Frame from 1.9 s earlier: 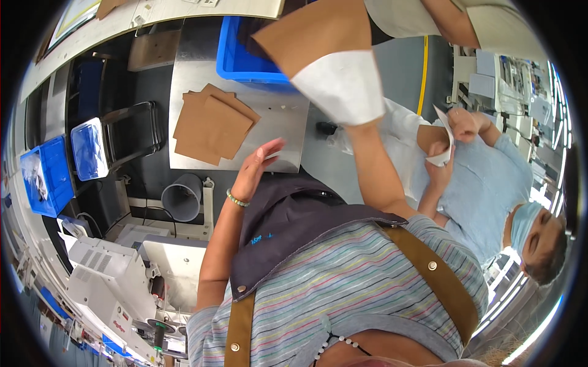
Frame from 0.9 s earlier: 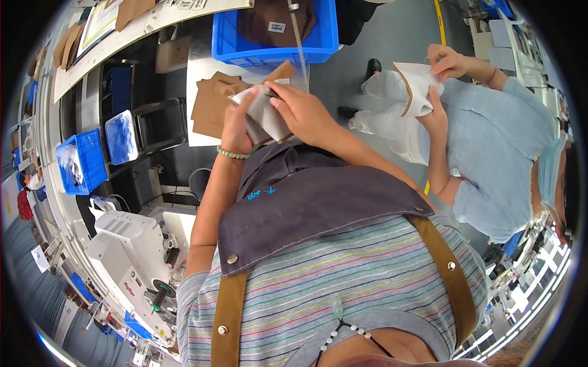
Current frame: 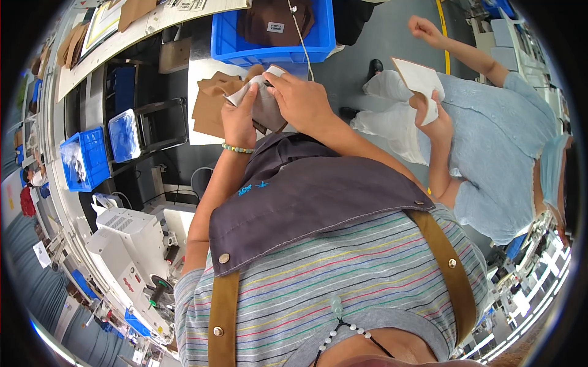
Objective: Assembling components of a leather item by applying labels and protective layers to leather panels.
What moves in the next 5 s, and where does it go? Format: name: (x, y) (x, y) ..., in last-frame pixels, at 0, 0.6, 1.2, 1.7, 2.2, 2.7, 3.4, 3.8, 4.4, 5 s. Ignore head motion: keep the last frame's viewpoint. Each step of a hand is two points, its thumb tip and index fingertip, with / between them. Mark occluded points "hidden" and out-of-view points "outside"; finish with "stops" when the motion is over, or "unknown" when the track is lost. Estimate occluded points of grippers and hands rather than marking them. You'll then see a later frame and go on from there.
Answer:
brown leather panel with white backing: (257, 95) (259, 92) (260, 98) (260, 96) (256, 97) (258, 97) (263, 106) (265, 79) (281, 90) (293, 86)
small black thread snips: (268, 83) (271, 84) (271, 88) (272, 90) (272, 91) (272, 91) (278, 88) (277, 98) (294, 108) (308, 111)
left hand: (253, 87)/(251, 82) (263, 90)/(258, 84) (265, 95)/(263, 90) (252, 90)/(249, 85) (264, 94)/(255, 84) (264, 94)/(256, 85) (267, 100)/(264, 93) (258, 94)/(259, 90) (273, 110)/(269, 103) (304, 103)/(303, 94)
right hand: (272, 91)/(268, 77) (275, 91)/(271, 77) (277, 97)/(277, 92) (283, 84)/(283, 70) (277, 99)/(274, 86) (277, 99)/(273, 88) (282, 99)/(283, 92) (277, 105)/(278, 94) (301, 110)/(299, 107) (314, 115)/(312, 103)

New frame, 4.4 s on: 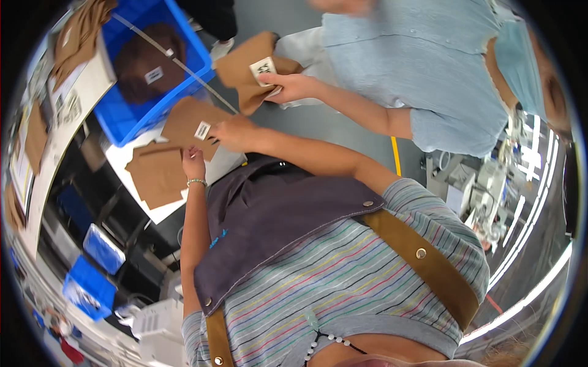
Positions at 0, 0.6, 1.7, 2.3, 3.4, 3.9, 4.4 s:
brown leather panel with white backing: (195, 127) (206, 112) (187, 168) (188, 158) (171, 158) (169, 154) (174, 153)
small black thread snips: (214, 139) (227, 137) hidden (181, 108) (169, 151) stops
left hand: (201, 147)/(194, 143) (226, 120)/(219, 113) (169, 182)/(161, 165) (143, 187)/(159, 167) (165, 162)/(162, 155) (165, 160)/(163, 152) (172, 159)/(173, 156)
right hand: (221, 137)/(218, 135) (234, 137)/(226, 127) (176, 156)/(179, 149) (178, 136)/(176, 130) (175, 159)/(182, 148) (173, 156)/(180, 146) (177, 154)/(183, 147)

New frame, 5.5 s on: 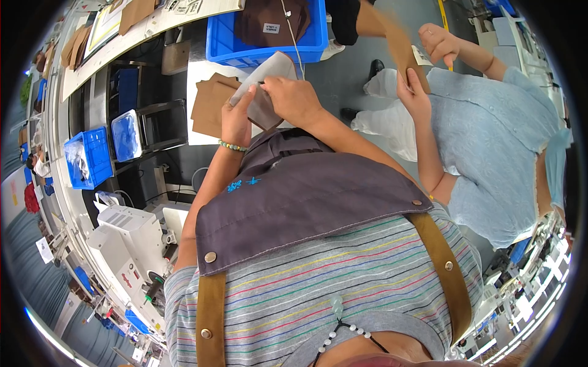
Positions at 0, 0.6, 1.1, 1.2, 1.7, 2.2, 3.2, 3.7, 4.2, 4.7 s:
brown leather panel with white backing: (261, 90) (252, 89) (252, 89) (252, 89) (250, 91) (248, 89) (233, 81) (253, 100) (243, 104) (237, 93)
white Bimba y Lola label: hidden hidden hidden hidden hidden hidden hidden (255, 84) (245, 91) (240, 93)
small black thread snips: (261, 83) (263, 88) (264, 87) (264, 87) (263, 90) (261, 89) (264, 82) (265, 78) (273, 76) (264, 91)
left hand: (252, 90)/(255, 84) (241, 85)/(242, 80) (255, 91)/(247, 82) (255, 92)/(248, 83) (259, 94)/(252, 86) (256, 93)/(248, 86) (248, 108)/(247, 105) (247, 93)/(246, 98) (230, 100)/(230, 103) (222, 105)/(228, 104)
right hand: (264, 89)/(273, 89) (265, 95)/(270, 86) (266, 94)/(270, 86) (267, 95)/(270, 86) (268, 96)/(272, 92) (267, 96)/(269, 91) (275, 57)/(269, 53) (244, 89)/(247, 73) (263, 77)/(268, 74) (265, 91)/(271, 90)

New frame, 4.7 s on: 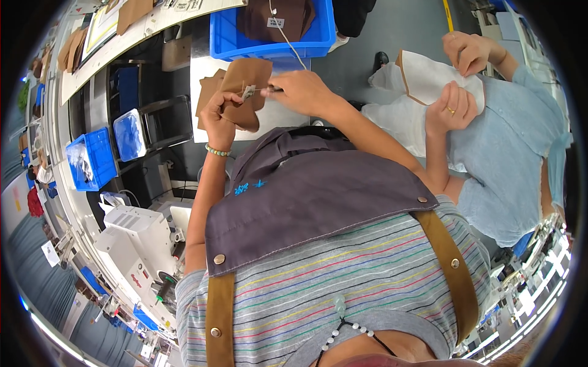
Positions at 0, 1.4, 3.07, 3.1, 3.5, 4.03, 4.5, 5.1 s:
brown leather panel with white backing: (245, 92) (254, 99) (248, 108) (252, 110) (255, 112) (256, 95) (272, 108) (278, 106)
white Bimba y Lola label: (248, 92) (246, 90) (241, 91) (243, 91) (249, 99) (245, 81) (270, 90) (284, 93)
small black thread snips: (274, 89) (281, 66) (281, 92) (281, 92) (280, 94) (278, 93) (277, 93) (298, 101)
left hand: (230, 105)/(236, 104) (232, 100)/(223, 108) (240, 90)/(227, 89) (241, 89)/(228, 87) (240, 96)/(233, 92) (239, 90)/(233, 77) (270, 100)/(269, 91) (286, 101)/(284, 98)
right hand: (274, 90)/(280, 88) (254, 79)/(256, 70) (270, 102)/(276, 101) (265, 99)/(268, 100) (265, 99)/(272, 115) (280, 88)/(273, 75) (283, 95)/(278, 88) (289, 101)/(290, 95)

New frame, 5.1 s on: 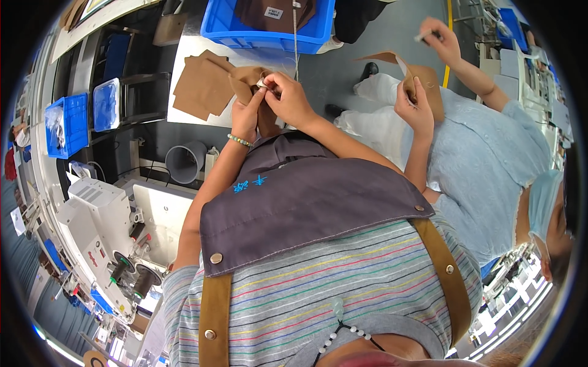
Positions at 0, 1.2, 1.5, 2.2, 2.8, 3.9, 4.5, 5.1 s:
brown leather panel with white backing: (254, 95) (244, 105) (213, 140) (192, 94) (208, 91) (191, 96) stops
brown leather panel with white backing: (275, 11) (275, 11) (275, 11) (275, 11) (272, 16) (290, 44) (233, 72) (229, 64)
white Bimba y Lola label: (263, 83) (261, 116) (217, 130) outside hidden hidden hidden hidden
small black thread snips: (275, 92) hidden hidden outside hidden hidden (331, 84) (251, 53)
left hand: (263, 91)/(262, 88) (243, 114)/(238, 114) (217, 138)/(210, 143) (184, 108)/(198, 103) (203, 95)/(201, 95) (193, 60)/(224, 51) (205, 61)/(220, 55) (218, 68)/(232, 56)
right hand: (266, 91)/(268, 85) (248, 116)/(257, 120) (228, 132)/(236, 130) outside (253, 19)/(258, 17) (274, 15)/(266, 12) (336, 59)/(328, 60) (245, 56)/(254, 66)

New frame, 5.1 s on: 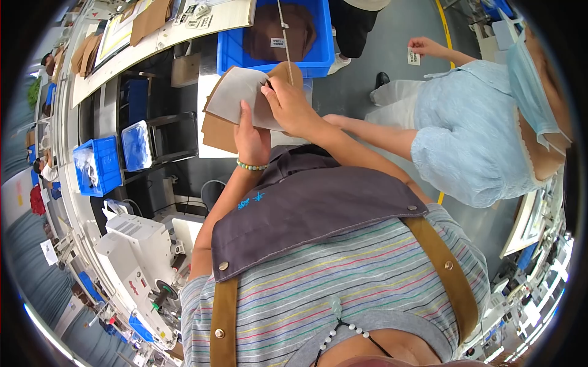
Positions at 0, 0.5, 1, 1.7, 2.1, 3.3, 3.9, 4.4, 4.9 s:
brown leather panel with white backing: (250, 97) (243, 97) (246, 97) (246, 97) (244, 98) (243, 98) (242, 103) stops
small black thread snips: (268, 85) (259, 86) (263, 83) (260, 92) (254, 100) (256, 100) stops
left hand: (243, 103)/(252, 90) (240, 105)/(249, 92) (250, 106)/(254, 93) (237, 106)/(245, 95) (235, 107)/(248, 95) (245, 107)/(257, 97) (219, 111)/(233, 94) (247, 106)/(240, 95) (248, 108)/(240, 96)
right hand: (264, 89)/(273, 96) (260, 89)/(266, 98) (263, 86)/(265, 93) (260, 96)/(264, 103) (255, 104)/(260, 109) (255, 104)/(261, 110) (260, 106)/(269, 110) stops

